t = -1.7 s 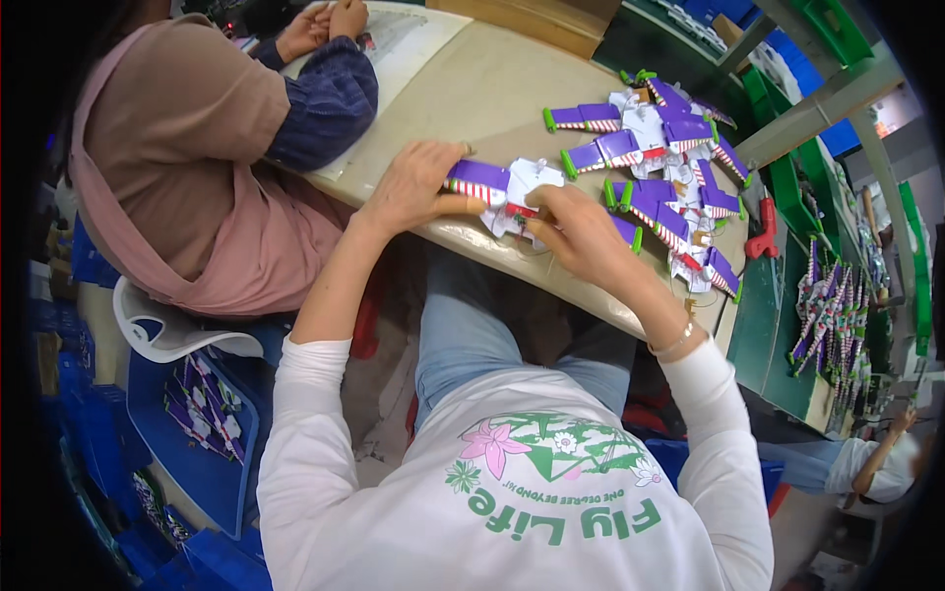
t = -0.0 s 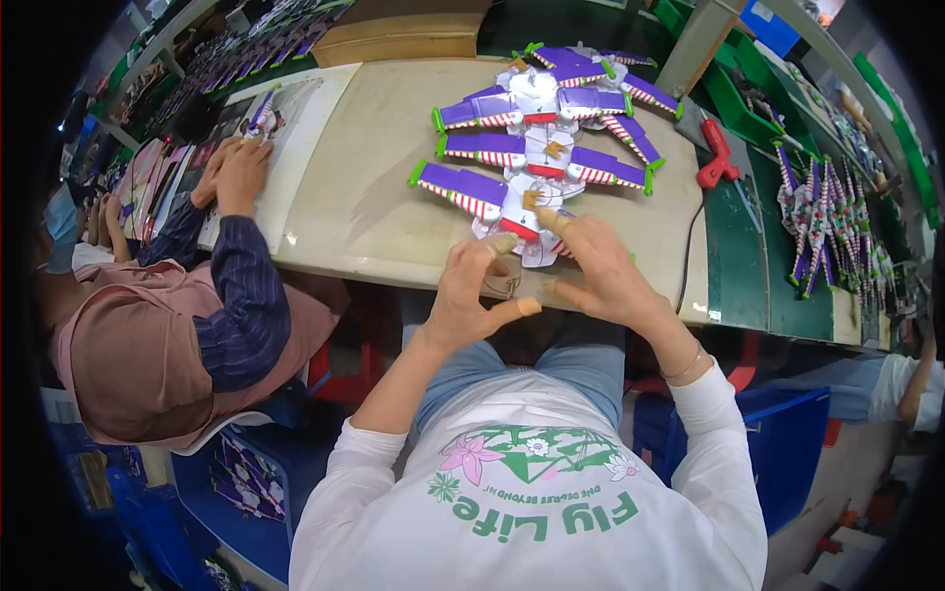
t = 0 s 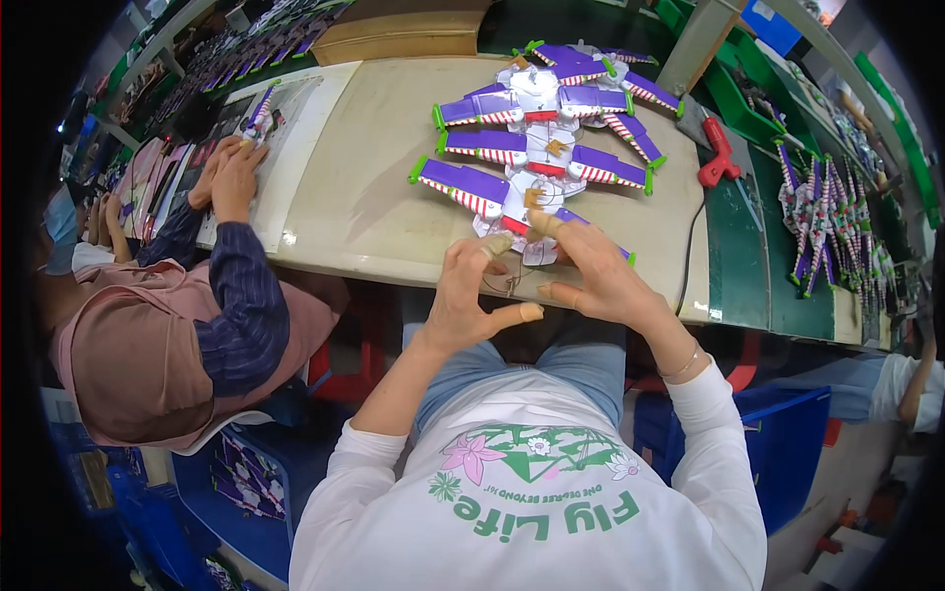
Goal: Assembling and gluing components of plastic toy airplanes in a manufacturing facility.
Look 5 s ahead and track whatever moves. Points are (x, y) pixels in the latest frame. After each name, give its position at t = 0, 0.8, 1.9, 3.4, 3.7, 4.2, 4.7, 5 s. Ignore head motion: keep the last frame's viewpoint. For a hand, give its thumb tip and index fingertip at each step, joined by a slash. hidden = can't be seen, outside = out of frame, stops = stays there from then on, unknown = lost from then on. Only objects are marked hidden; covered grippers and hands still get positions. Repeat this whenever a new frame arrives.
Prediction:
purple and white toy wing assembly: (529, 211) (518, 214) (521, 211) (517, 214) (521, 207) (531, 235) (376, 112) (355, 109)
purple and white toy wing assembly: (548, 152) (548, 152) (548, 152) (548, 152) (548, 152) (546, 162) (539, 216) (516, 214)
left hand: (533, 306)/(508, 247) (521, 278)/(513, 273) (528, 269)/(507, 258) (508, 264)/(496, 270) (498, 259)/(485, 254) (477, 267)/(475, 209) (371, 163)/(351, 148) (358, 142)/(329, 131)
right hand: (556, 276)/(538, 209) (531, 272)/(529, 237) (535, 244)/(537, 242) (522, 235)/(527, 231) (521, 247)/(521, 236) (603, 204)/(603, 159) (614, 240)/(604, 206) (587, 245)/(580, 217)

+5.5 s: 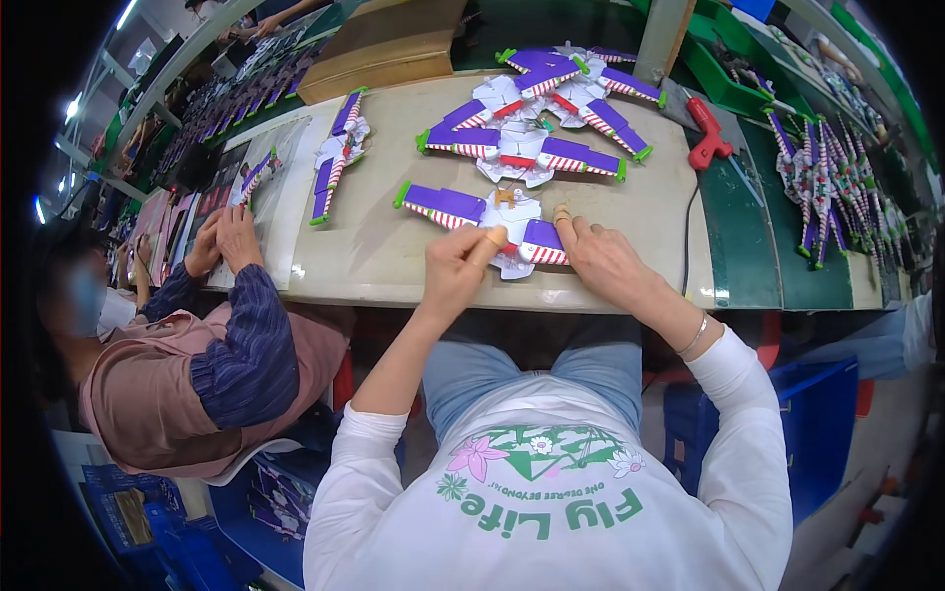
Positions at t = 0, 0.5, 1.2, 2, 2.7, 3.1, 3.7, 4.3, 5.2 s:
purple and white toy wing assembly: (509, 232) (501, 229) (500, 230) (496, 228) (494, 226) (493, 227) (481, 226) (504, 246) (378, 125)
purple and white toy wing assembly: (520, 152) (520, 152) (520, 152) (520, 152) (520, 152) (520, 152) (520, 152) (521, 158) (536, 220)
left hand: (506, 240)/(501, 249) (509, 306)/(473, 274) (511, 293)/(510, 286) (515, 281)/(481, 242) (502, 267)/(484, 280) (499, 266)/(486, 278) (500, 283)/(487, 284) (466, 285)/(454, 234) (384, 161)/(356, 161)
right hand: (578, 246)/(567, 218) (525, 293)/(502, 245) (526, 277)/(522, 237) (515, 267)/(517, 261) (513, 250)/(519, 245) (514, 248)/(523, 244) (510, 262)/(506, 247) (569, 192)/(567, 153) (609, 252)/(606, 222)

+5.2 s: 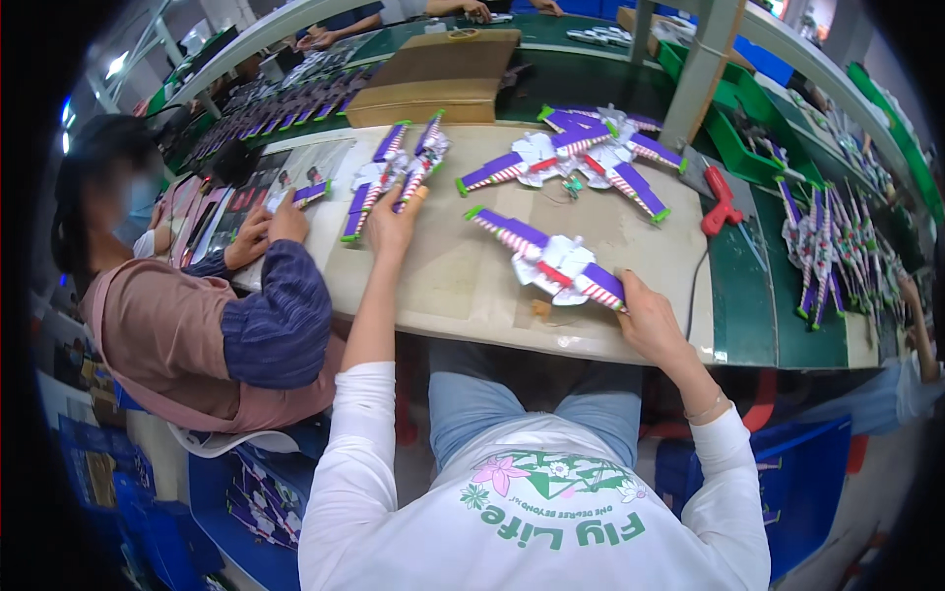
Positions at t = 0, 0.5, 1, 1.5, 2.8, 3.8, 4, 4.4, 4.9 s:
purple and white toy wing assembly: (424, 160) (393, 169) stops
purple and white toy wing assembly: (558, 269) (552, 262) (552, 262) (544, 264) (537, 262) stops
left hand: (424, 194)/(396, 190) (511, 262)/(499, 226) (558, 300)/(548, 251) (542, 277)/(536, 284) (538, 310)/(528, 294) (533, 299)/(523, 300) (535, 299)/(521, 301) (524, 297)/(510, 310) (522, 304)/(521, 298)
right hand: (621, 305)/(621, 277) (620, 293)/(617, 272) (614, 294)/(611, 281) (611, 294)/(607, 277) (547, 307)/(543, 282) (550, 280)/(553, 277) (549, 281)/(551, 279) (542, 278)/(549, 275) (535, 277)/(543, 275)

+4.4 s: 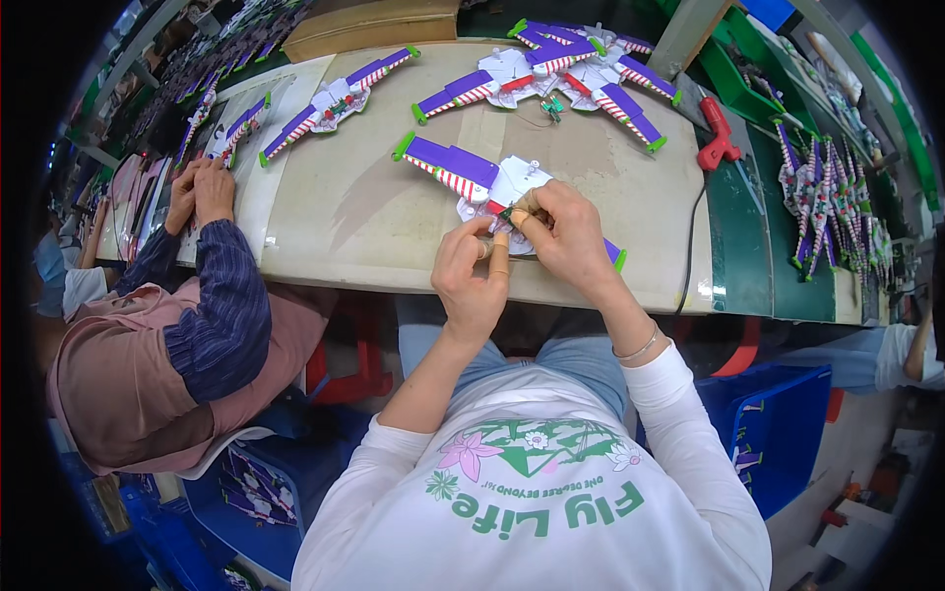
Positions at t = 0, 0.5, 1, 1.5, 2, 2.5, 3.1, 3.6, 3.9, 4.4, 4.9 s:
purple and white toy wing assembly: (512, 197) (510, 197) (507, 196) (512, 196) (516, 185) (510, 215) outside outside stops
purple and white toy wing assembly: (511, 74) (511, 74) (511, 74) (511, 74) (511, 74) (511, 74) (511, 74) (511, 79) (505, 140) (519, 185) (516, 185)
purple and white toy wing assembly: (585, 81) (585, 81) (585, 81) (585, 81) (585, 81) (582, 86) (608, 135) stops
left hand: (500, 239)/(485, 257) (498, 247)/(497, 241) (486, 239)/(472, 237) (500, 202)/(471, 205) (491, 203)/(465, 215) (464, 252)/(444, 186) (420, 20)/(381, 16) (498, 99)/(486, 83) (515, 187)/(498, 178) (520, 244)/(508, 226) (505, 261)/(491, 257)
right hand: (520, 216)/(528, 211) (512, 215)/(521, 212) (516, 232)/(515, 215) (516, 223)/(519, 216) (516, 226)/(510, 219) (610, 133)/(633, 106) (642, 202)/(668, 160) (578, 94)/(570, 73) (582, 172)/(577, 148) (570, 242)/(561, 180) (530, 225)/(533, 189)

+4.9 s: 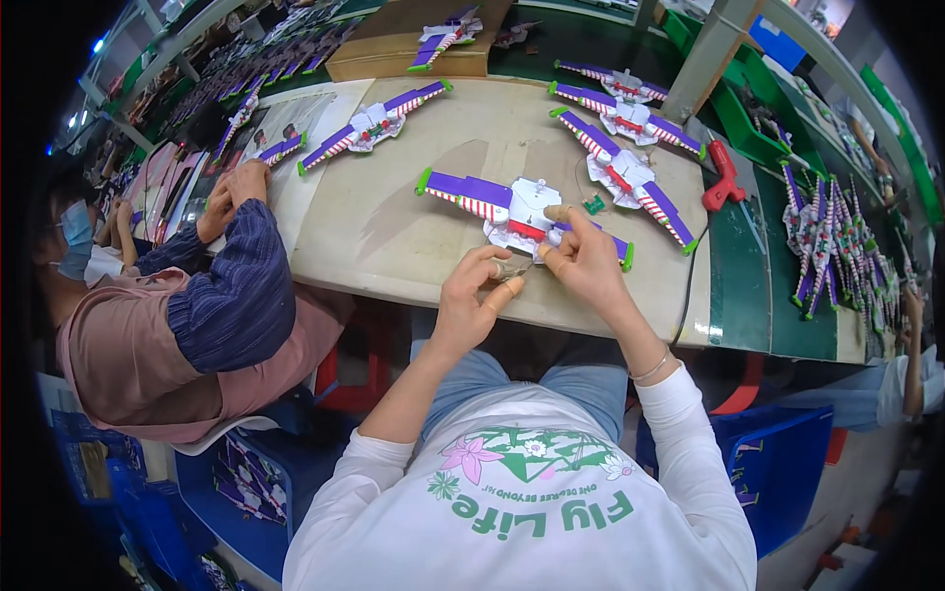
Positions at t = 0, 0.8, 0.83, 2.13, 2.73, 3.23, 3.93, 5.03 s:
purple and white toy wing assembly: (530, 216) (533, 218) (532, 218) (528, 217) (530, 219) (527, 216) (510, 175) (458, 31)
purple and white toy wing assembly: (622, 176) (622, 176) (622, 176) (622, 176) (622, 176) (622, 176) (622, 178) (553, 233)
left hand: (516, 285)/(503, 281) (540, 275)/(521, 238) (538, 275)/(521, 239) (526, 271)/(518, 271) (518, 233)/(495, 243) (508, 232)/(491, 234) (466, 217)/(452, 187) (501, 214)/(487, 190)
right hand: (542, 254)/(547, 222) (548, 256)/(545, 253) (549, 254)/(548, 254) (538, 244)/(542, 240) (534, 254)/(539, 250) (528, 247)/(527, 242) (637, 226)/(664, 192) (616, 272)/(602, 222)

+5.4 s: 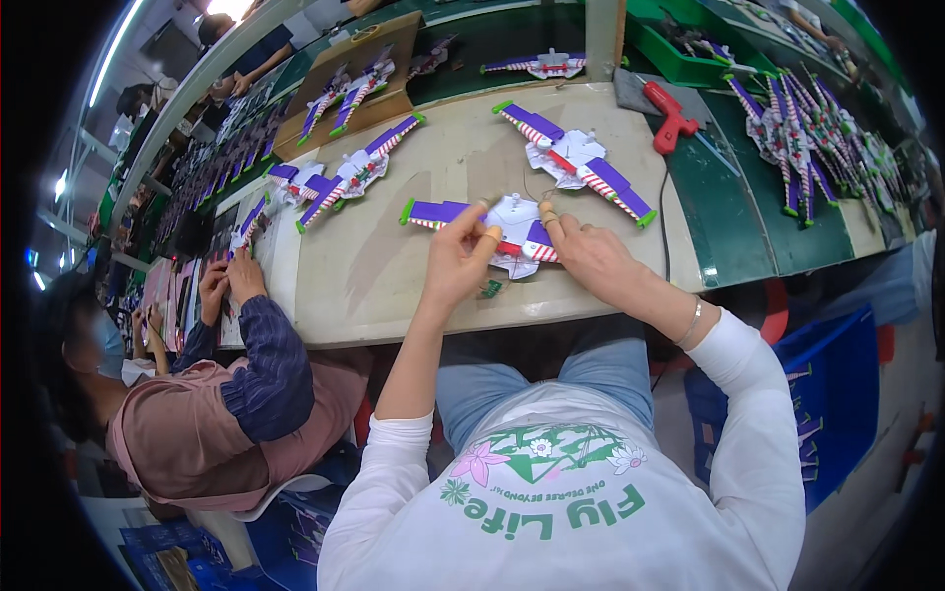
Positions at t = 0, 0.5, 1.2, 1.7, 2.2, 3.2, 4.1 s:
left hand: (495, 228)/(485, 205) (505, 254)/(498, 262) (499, 299)/(486, 296) (523, 275)/(510, 269) (520, 278)/(510, 269) (515, 280)/(505, 283) (493, 243)/(470, 241)
right hand: (572, 245)/(550, 203) (568, 245)/(546, 206) (518, 261)/(519, 217) (532, 283)/(519, 241) (532, 264)/(528, 261) (514, 249)/(517, 244) (517, 257)/(514, 252)

